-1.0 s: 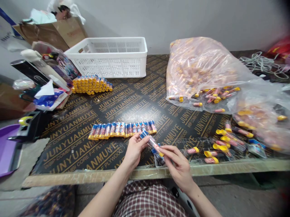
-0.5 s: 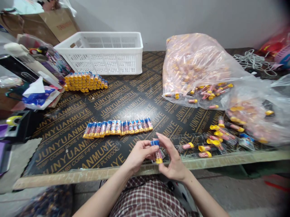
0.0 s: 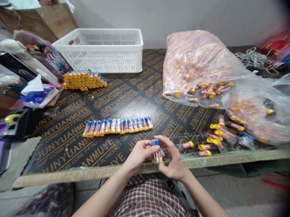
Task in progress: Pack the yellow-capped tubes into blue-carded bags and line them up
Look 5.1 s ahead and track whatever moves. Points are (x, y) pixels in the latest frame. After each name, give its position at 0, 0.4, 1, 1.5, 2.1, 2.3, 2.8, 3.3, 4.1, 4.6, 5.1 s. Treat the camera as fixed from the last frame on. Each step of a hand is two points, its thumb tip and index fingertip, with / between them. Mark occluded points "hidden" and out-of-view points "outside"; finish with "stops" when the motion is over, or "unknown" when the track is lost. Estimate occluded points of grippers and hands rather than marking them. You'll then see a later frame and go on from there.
yellow-capped tube: (158, 153) (126, 124) hidden hidden hidden hidden hidden hidden hidden hidden hidden
blue-topped clear sleeve: (156, 148) (127, 122) hidden hidden hidden hidden hidden hidden hidden hidden hidden
yellow-capped tube: (187, 145) (187, 145) (187, 145) (171, 141) (163, 139) (160, 140) (153, 144) (158, 154) (158, 152) hidden hidden
blue-topped clear sleeve: hidden hidden hidden (154, 147) (144, 133) (145, 135) (145, 136) (157, 148) (157, 148) (128, 121) hidden
left hand: (160, 148)/(160, 148) (133, 124)/(130, 124) (147, 137)/(142, 139) (150, 146)/(149, 148) (145, 132)/(142, 132) (142, 130)/(141, 132) (146, 131)/(145, 130) (161, 149)/(159, 148) (161, 149)/(158, 149) (131, 122)/(126, 116) (153, 147)/(150, 147)
right hand: (161, 161)/(159, 138) (164, 151)/(170, 129) (188, 146)/(182, 140) (170, 142)/(170, 137) (170, 149)/(167, 141) (167, 150)/(165, 142) (163, 152)/(156, 146) (161, 161)/(159, 137) (160, 161)/(162, 136) (169, 148)/(171, 132) (205, 144)/(196, 140)

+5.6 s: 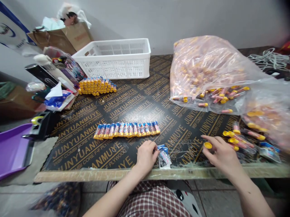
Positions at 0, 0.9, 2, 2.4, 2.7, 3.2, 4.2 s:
yellow-capped tube: (210, 146) (168, 148) (168, 160) (168, 160) (164, 154) hidden hidden
blue-topped clear sleeve: (162, 152) (152, 141) (166, 155) (166, 155) (162, 149) (140, 125) hidden
yellow-capped tube: hidden (229, 152) (229, 152) (229, 152) (229, 152) (229, 152) (188, 141)
left hand: (158, 150)/(158, 152) (148, 134)/(148, 137) (171, 158)/(170, 156) (171, 157)/(170, 156) (166, 148)/(164, 149) (144, 126)/(141, 122) (159, 147)/(154, 148)
right hand: (205, 146)/(201, 138) (176, 159)/(174, 151) (171, 170)/(169, 145) (170, 170)/(171, 144) (168, 166)/(173, 140) (193, 149)/(192, 138) (194, 146)/(192, 140)

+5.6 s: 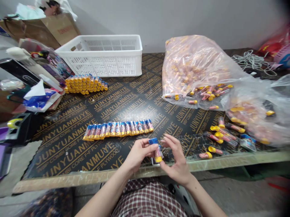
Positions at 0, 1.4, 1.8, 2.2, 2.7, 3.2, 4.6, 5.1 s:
blue-topped clear sleeve: (155, 148) (137, 123) hidden hidden hidden hidden hidden hidden
yellow-capped tube: (216, 150) hidden (213, 147) (180, 142) (165, 142) (162, 145) (162, 157) hidden
blue-topped clear sleeve: hidden hidden (156, 150) (155, 149) (146, 136) (147, 138) (161, 152) (145, 123)
left hand: (159, 146)/(158, 144) (142, 124)/(137, 119) (152, 148)/(150, 150) (152, 147)/(150, 148) (145, 133)/(143, 135) (143, 131)/(143, 135) (165, 154)/(165, 155) (147, 124)/(143, 118)
right hand: (164, 158)/(164, 140) (191, 144)/(190, 136) (214, 147)/(208, 142) (182, 145)/(179, 140) (171, 153)/(169, 144) (168, 155)/(164, 147) (165, 166)/(166, 140) (177, 146)/(177, 132)

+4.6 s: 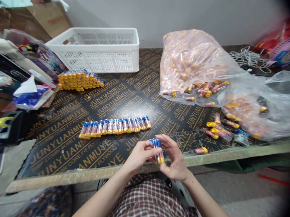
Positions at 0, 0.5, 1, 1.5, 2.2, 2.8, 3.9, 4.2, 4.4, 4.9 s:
blue-topped clear sleeve: (158, 148) (142, 120) hidden hidden hidden hidden hidden hidden hidden hidden
yellow-capped tube: (210, 134) (210, 134) (194, 137) (178, 140) (166, 142) (153, 145) (159, 156) (154, 139) (146, 116) hidden
blue-topped clear sleeve: hidden hidden (152, 146) (153, 146) (145, 135) (144, 136) (157, 150) (152, 135) (148, 116) (144, 119)
left hand: (162, 150)/(163, 151) (145, 121)/(141, 115) (149, 144)/(146, 145) (146, 144)/(147, 146) (146, 134)/(145, 136) (147, 133)/(146, 132) (163, 153)/(163, 150) (158, 134)/(157, 138) (153, 119)/(148, 112) (149, 120)/(144, 116)
right hand: (162, 162)/(163, 137) (174, 142)/(174, 128) (206, 131)/(206, 131) (173, 138)/(171, 133) (172, 152)/(172, 144) (164, 156)/(158, 150) (163, 165)/(162, 140) (163, 158)/(170, 132) (169, 146)/(177, 127) (205, 138)/(205, 133)

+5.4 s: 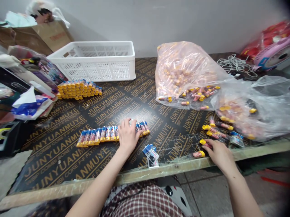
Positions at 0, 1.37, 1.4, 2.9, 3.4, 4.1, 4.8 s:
yellow-capped tube: (207, 144) (155, 132) (155, 131) (157, 146) (151, 151) (153, 157) (150, 128)
blue-topped clear sleeve: hidden (146, 147) (146, 146) (140, 141) (143, 143) (152, 152) (149, 126)
left hand: (141, 129)/(136, 122) (147, 149)/(141, 143) (146, 148)/(141, 141) (136, 134)/(136, 138) (146, 141)/(144, 136) (154, 149)/(156, 151) (151, 152)/(147, 149)
right hand: (203, 144)/(203, 141) (157, 131)/(151, 128) (157, 130)/(153, 128) (155, 148)/(156, 130) (150, 156)/(152, 138) (159, 165)/(152, 140) (155, 135)/(149, 117)

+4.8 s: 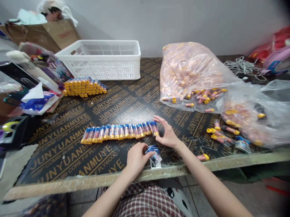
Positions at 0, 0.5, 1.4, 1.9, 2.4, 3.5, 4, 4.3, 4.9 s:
yellow-capped tube: hidden hidden (161, 141) (151, 148) (156, 160) (147, 129) (152, 126) stops
blue-topped clear sleeve: (152, 152) (153, 153) (143, 139) (144, 142) (154, 155) (146, 126) (152, 124) stops
yellow-capped tube: hidden hidden (214, 132) (214, 132) (214, 132) (214, 132) (214, 131) (214, 133) (183, 147)
blue-topped clear sleeve: hidden hidden hidden hidden hidden hidden (154, 154) (151, 154) (149, 148)
left hand: (154, 152)/(151, 149) (147, 151)/(148, 155) (139, 135)/(139, 137) (142, 136)/(142, 138) (159, 156)/(157, 152) (149, 153)/(148, 155) (149, 153)/(147, 156) (151, 154)/(147, 150) (150, 146)/(148, 145)
right hand: (159, 136)/(154, 117) (170, 128)/(168, 112) (168, 150)/(166, 143) (162, 158)/(155, 151) (162, 169)/(154, 144) (148, 134)/(139, 119) (213, 137)/(210, 126) (216, 138)/(211, 130) (183, 149)/(180, 148)

